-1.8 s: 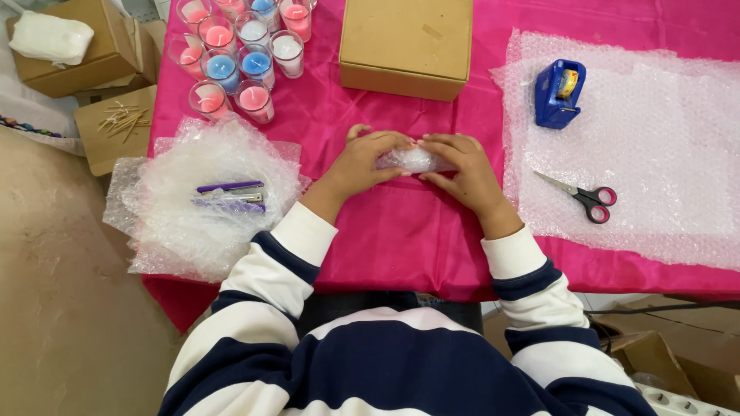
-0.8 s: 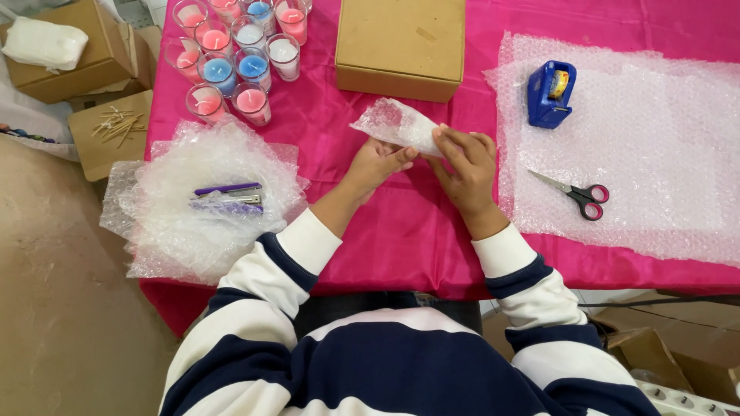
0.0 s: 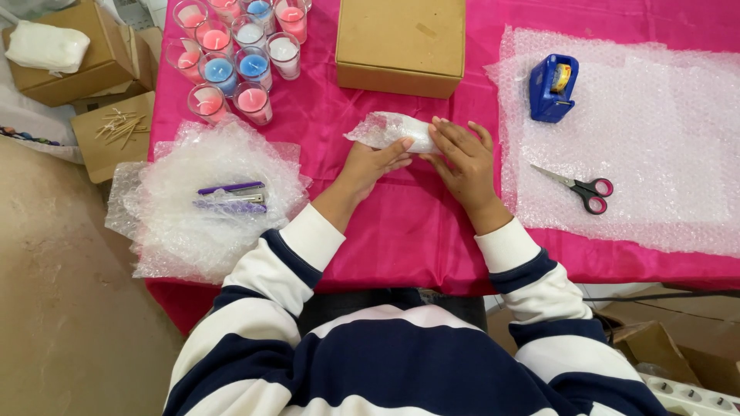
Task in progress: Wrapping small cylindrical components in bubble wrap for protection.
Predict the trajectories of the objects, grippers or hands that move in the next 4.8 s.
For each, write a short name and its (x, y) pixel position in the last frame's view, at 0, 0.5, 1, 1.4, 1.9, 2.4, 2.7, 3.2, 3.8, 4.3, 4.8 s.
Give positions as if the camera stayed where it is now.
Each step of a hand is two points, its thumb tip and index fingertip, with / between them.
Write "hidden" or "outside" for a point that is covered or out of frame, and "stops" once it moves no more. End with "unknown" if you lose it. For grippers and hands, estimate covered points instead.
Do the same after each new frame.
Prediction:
bubble-wrapped candle glass: (401, 133) (403, 130) (398, 129) (398, 131) (398, 130) (398, 129) (396, 129) (395, 125) (391, 121) (379, 110) (375, 107)
left hand: (413, 141)/(407, 129) (402, 138)/(402, 131) (404, 139)/(394, 129) (404, 140)/(394, 129) (403, 140)/(392, 128) (402, 140)/(392, 127) (400, 139)/(390, 128) (397, 133)/(388, 124) (394, 129)/(387, 118) (384, 114)/(375, 103) (380, 121)/(366, 103)
right hand: (421, 154)/(429, 129) (575, 85)/(573, 87) (560, 91)/(563, 94) (568, 88)/(571, 94) (565, 104)/(574, 104) (560, 109)/(557, 114) (557, 113)/(555, 116) (545, 116)/(544, 116) (474, 80)/(476, 77) (413, 115)/(428, 87) (410, 119)/(430, 93)

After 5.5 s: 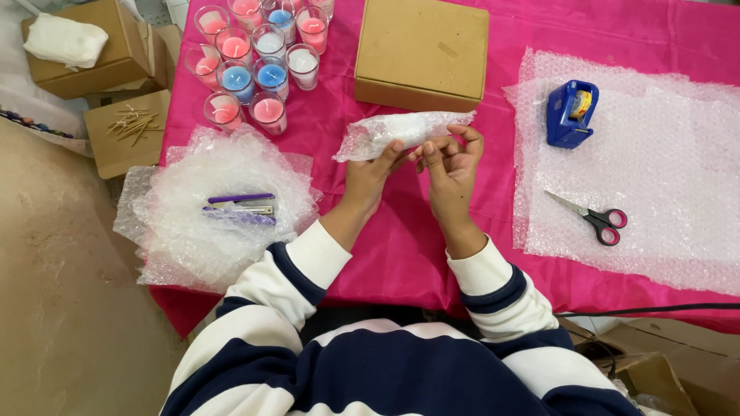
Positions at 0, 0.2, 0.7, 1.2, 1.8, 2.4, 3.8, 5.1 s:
bubble-wrapped candle glass: (399, 132) (398, 132) (398, 134) (399, 134) (402, 131) (390, 133) (414, 139) (398, 163)
left hand: (397, 146)/(390, 132) (397, 148)/(388, 132) (408, 158)/(395, 138) (403, 156)/(391, 136) (395, 141)/(395, 149) (398, 155)/(383, 131) (411, 152)/(410, 134) (393, 143)/(399, 134)
right hand: (430, 144)/(452, 129) (425, 144)/(447, 129) (420, 143)/(443, 133) (419, 142)/(443, 138) (407, 148)/(437, 141) (463, 142)/(476, 143) (423, 143)/(435, 132) (405, 152)/(404, 148)

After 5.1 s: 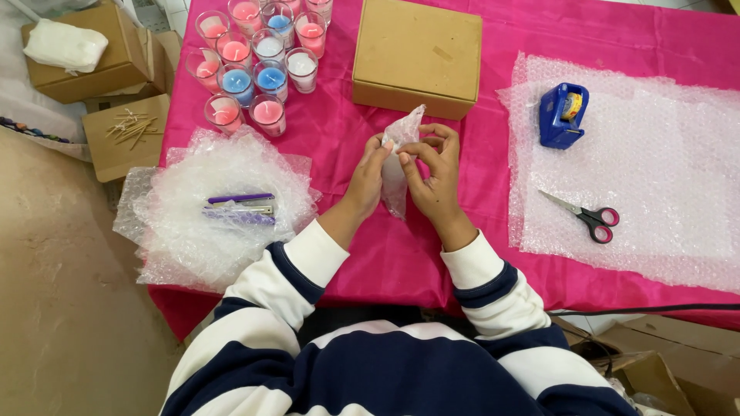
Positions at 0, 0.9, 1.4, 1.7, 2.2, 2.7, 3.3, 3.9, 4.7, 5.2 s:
left hand: (390, 144)/(396, 135) (401, 166)/(407, 148) (399, 164)/(405, 149) (399, 160)/(404, 147) (398, 159)/(403, 147) (401, 162)/(405, 147) (400, 160)/(402, 145) (400, 160)/(404, 147) (406, 155)/(403, 141) (407, 150)/(400, 128)
right hand: (402, 151)/(401, 147) (430, 135)/(442, 128) (415, 148)/(425, 128) (415, 151)/(414, 133) (415, 148)/(417, 135) (426, 142)/(426, 131) (417, 146)/(433, 120) (418, 146)/(419, 129) (414, 152)/(425, 124) (413, 150)/(412, 142)

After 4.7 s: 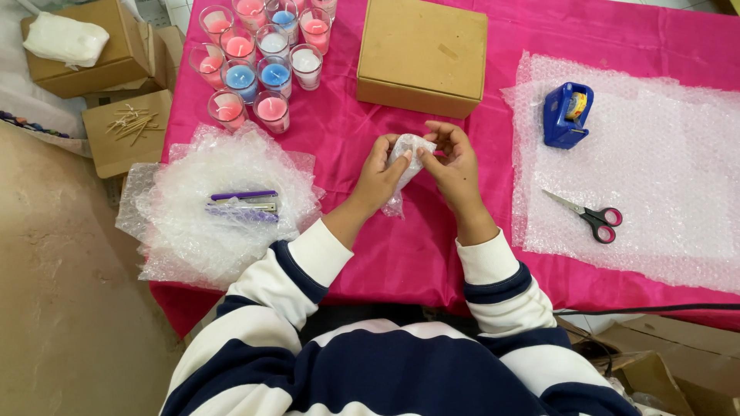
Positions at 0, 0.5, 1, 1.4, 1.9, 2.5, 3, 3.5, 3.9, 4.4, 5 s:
left hand: (410, 154)/(407, 140) (411, 149)/(404, 127) (413, 156)/(398, 122) (418, 162)/(402, 126) (420, 165)/(404, 132) (422, 167)/(407, 134) (420, 162)/(404, 129) (424, 167)/(411, 132) (418, 164)/(408, 130) (423, 170)/(412, 134) (416, 160)/(405, 127)
right hand: (418, 151)/(430, 123) (418, 149)/(416, 140) (433, 151)/(420, 156) (437, 152)/(428, 145) (422, 159)/(406, 153) (425, 156)/(406, 151) (436, 155)/(413, 158) (434, 162)/(423, 149) (433, 167)/(414, 157) (434, 161)/(416, 151) (445, 164)/(427, 150)

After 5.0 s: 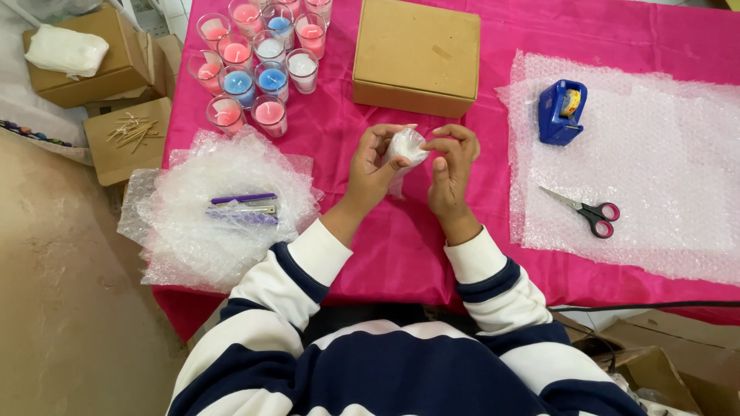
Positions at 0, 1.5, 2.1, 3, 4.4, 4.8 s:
bubble-wrapped candle glass: (405, 151) (413, 125) (432, 124) (420, 127) (415, 158) (418, 161)
left hand: (412, 159)/(400, 127) (386, 130)/(380, 118) (405, 137)/(397, 121) (410, 118)/(413, 106) (422, 145)/(422, 130) (426, 149)/(427, 137)
right hand: (441, 162)/(423, 149) (478, 129)/(472, 99) (437, 137)/(442, 115) (431, 138)/(432, 116) (446, 132)/(454, 113) (438, 134)/(459, 117)

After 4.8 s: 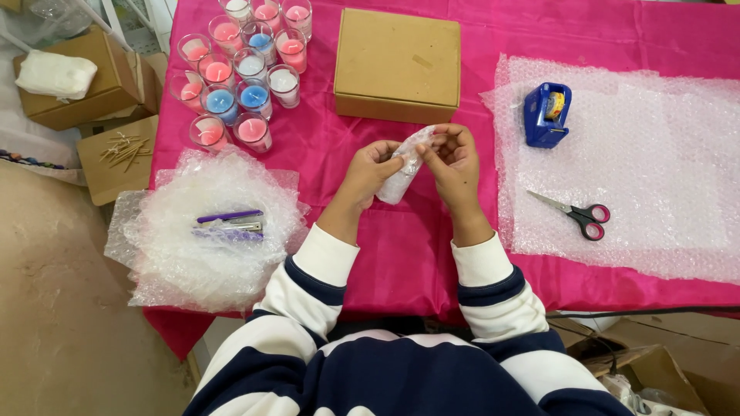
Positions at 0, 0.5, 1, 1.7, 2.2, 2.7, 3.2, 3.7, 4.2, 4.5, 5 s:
bubble-wrapped candle glass: (401, 173) (400, 175) (400, 172) (407, 168) (405, 172) (402, 170) (402, 173) (402, 158) (409, 153) (407, 153) (400, 154)
left hand: (408, 161)/(409, 148) (406, 160)/(407, 150) (403, 155)/(403, 144) (417, 168)/(408, 142) (414, 164)/(406, 146) (402, 152)/(398, 142) (401, 145)/(400, 146) (413, 155)/(397, 137) (418, 168)/(408, 128) (412, 161)/(403, 129) (398, 143)/(395, 133)
right hand: (419, 146)/(439, 128) (407, 157)/(420, 145) (401, 161)/(411, 148) (413, 154)/(423, 146) (417, 156)/(421, 149) (409, 171)/(414, 146) (412, 165)/(411, 144) (409, 161)/(404, 138) (404, 175)/(410, 142) (405, 171)/(409, 144) (406, 175)/(404, 140)

